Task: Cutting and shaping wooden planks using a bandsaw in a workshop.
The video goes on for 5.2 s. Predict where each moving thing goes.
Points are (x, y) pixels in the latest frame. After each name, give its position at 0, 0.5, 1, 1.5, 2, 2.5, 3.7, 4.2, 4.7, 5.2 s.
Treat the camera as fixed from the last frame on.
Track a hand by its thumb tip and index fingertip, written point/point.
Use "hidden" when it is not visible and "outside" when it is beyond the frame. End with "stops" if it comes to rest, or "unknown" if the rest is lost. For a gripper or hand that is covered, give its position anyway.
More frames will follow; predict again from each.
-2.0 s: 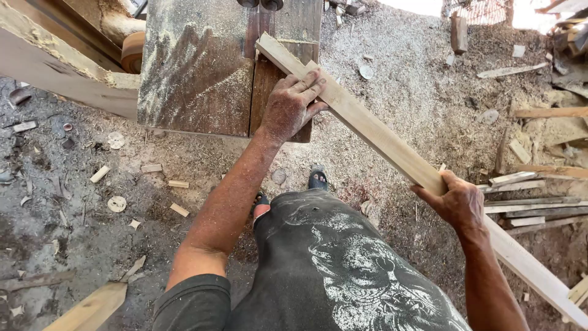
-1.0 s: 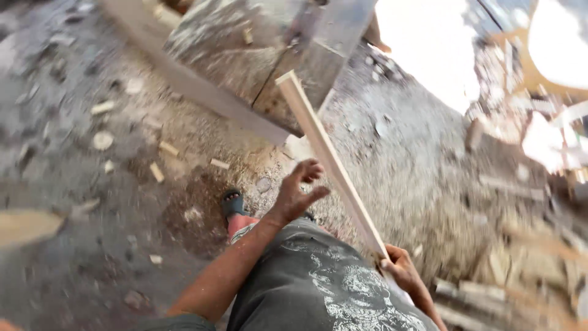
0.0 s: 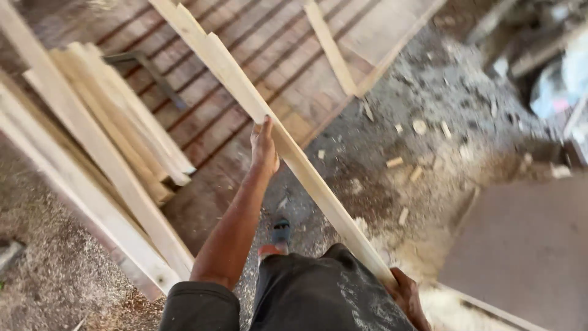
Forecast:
notched pale wooden plank: (289, 154) (330, 195) stops
long pale wooden plank: (96, 143) (96, 143) (96, 143) (163, 167) (307, 237) (369, 218) (512, 319) (528, 263) (536, 233) (550, 237)
left hand: (266, 116)/(267, 114) (185, 181)/(183, 171) (185, 221)/(131, 223) (271, 215)/(242, 221) (251, 205)/(265, 200) (355, 184)/(356, 185) (535, 235)/(516, 231) outside/(586, 286) outside/(585, 289) outside
right hand: (381, 279)/(384, 270) (283, 150)/(299, 129) (312, 215)/(320, 210) (327, 236)/(318, 231) (440, 299)/(438, 309) (389, 269)/(378, 270) outside (424, 249)/(419, 258) (461, 199)/(463, 221) (476, 202)/(476, 225)

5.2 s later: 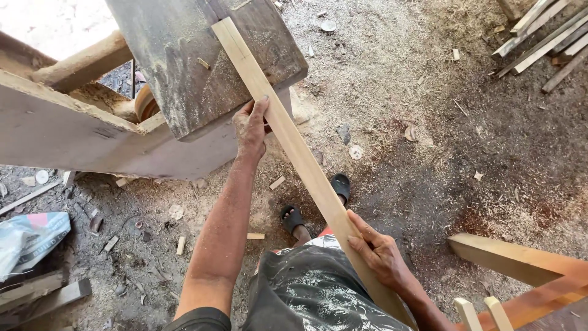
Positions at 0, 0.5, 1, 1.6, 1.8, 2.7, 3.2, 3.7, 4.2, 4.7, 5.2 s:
long pale wooden plank: (317, 182) (315, 179) (314, 177) (319, 172) (316, 173) (318, 174) (320, 172) (321, 171) (315, 161) stops
right hand: (351, 240)/(351, 211) (351, 237)/(352, 210) (351, 236)/(351, 210) (357, 231)/(357, 206) (356, 231)/(356, 207) (356, 224)/(355, 201) (356, 220)/(355, 197) (356, 217)/(355, 194) (349, 212)/(350, 188) stops

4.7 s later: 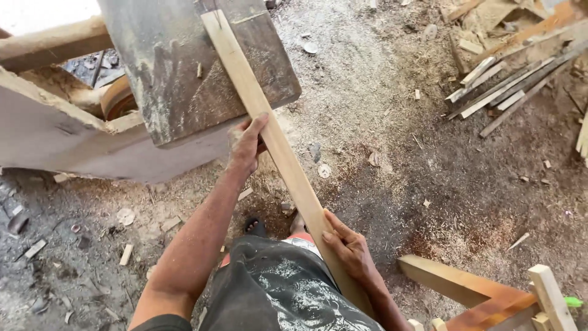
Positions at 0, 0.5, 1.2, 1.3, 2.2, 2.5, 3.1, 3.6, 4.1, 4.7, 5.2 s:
long pale wooden plank: (296, 179) (297, 180) (294, 177) (295, 178) (296, 177) (293, 173) (292, 175) (291, 170) (294, 185) (353, 220) (405, 141)
left hand: (264, 117)/(264, 118) (265, 116)/(268, 118) (264, 114)/(266, 118) (267, 117)/(268, 120) (272, 120)/(274, 123) (270, 119)/(272, 122) (269, 116)/(269, 119) (266, 114)/(267, 117) (273, 130)/(271, 132) (305, 192)/(302, 195) (179, 79)/(149, 60)
right hand: (328, 235)/(330, 212) (327, 235)/(330, 212) (323, 228)/(326, 205) (322, 227)/(326, 204) (321, 223)/(325, 200) (318, 220)/(322, 198) (317, 218)/(321, 195) (315, 215)/(319, 193) (318, 228)/(324, 203) (384, 291)/(391, 258) (426, 166)/(439, 142)

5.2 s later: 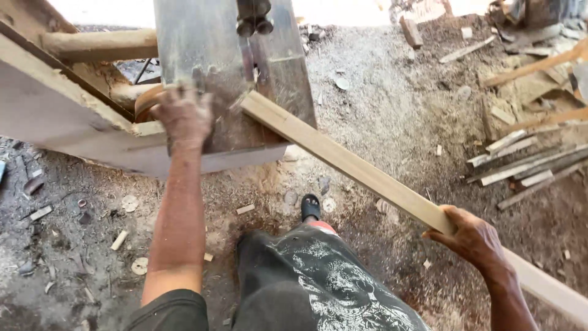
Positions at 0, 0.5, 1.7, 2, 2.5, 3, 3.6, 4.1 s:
long pale wooden plank: (409, 200) (405, 106) (388, 69) (387, 67) (383, 64) (381, 60) stops
left hand: (208, 99)/(185, 77) (250, 122)/(220, 89) (243, 99)/(223, 76) (245, 97)/(223, 76) stops
right hand: (424, 232)/(442, 210) (429, 127)/(423, 97) (415, 87)/(404, 61) (415, 85)/(403, 57) (414, 81)/(403, 55) (414, 78)/(401, 51) (410, 75)/(398, 50) (411, 72)/(397, 47)

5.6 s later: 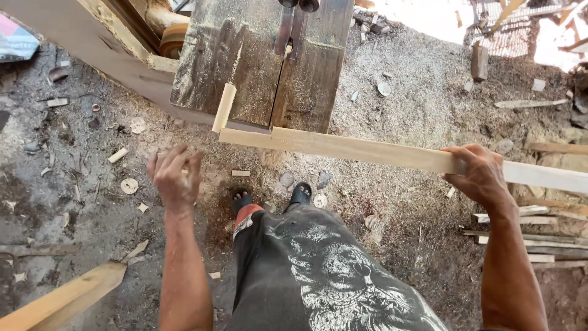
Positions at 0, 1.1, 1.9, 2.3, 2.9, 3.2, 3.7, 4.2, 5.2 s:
long pale wooden plank: (423, 159) (459, 174) (468, 128) (465, 126) (459, 141) (454, 153) (441, 172) (413, 205) (490, 263)
left hand: (199, 153)/(193, 162) (350, 123)/(353, 94) (360, 90)/(351, 60) (360, 90)/(352, 59) (356, 95)/(347, 64) (351, 99)/(346, 67) (346, 103)/(344, 70) (332, 112)/(336, 79) (364, 222)/(375, 198)
right hand: (444, 182)/(442, 157) (464, 197)/(474, 174) (479, 156)/(485, 131) (479, 155)/(485, 129) (471, 173)/(480, 147) (467, 182)/(477, 157) (448, 202)/(466, 176) (415, 233)/(431, 212) (450, 248)/(489, 248)

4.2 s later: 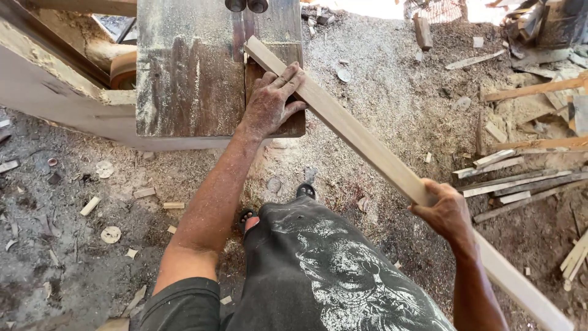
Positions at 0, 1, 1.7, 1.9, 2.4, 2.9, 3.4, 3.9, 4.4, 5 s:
long pale wooden plank: (404, 179) (488, 215) (398, 213) (399, 228) (308, 265) (267, 263) (267, 256) (264, 249) (265, 247) (266, 244)
left hand: (305, 109)/(301, 76) (364, 208)/(368, 182) (378, 215)/(342, 208) (383, 224)/(348, 210) (275, 169)/(264, 150) (256, 126)/(243, 96) (256, 123)/(244, 99) stops
right hand: (412, 205)/(421, 182) (450, 211)/(484, 201) (462, 241)/(484, 206) (442, 261)/(447, 226) outside outside/(288, 302) outside/(288, 296) outside/(283, 294) stops

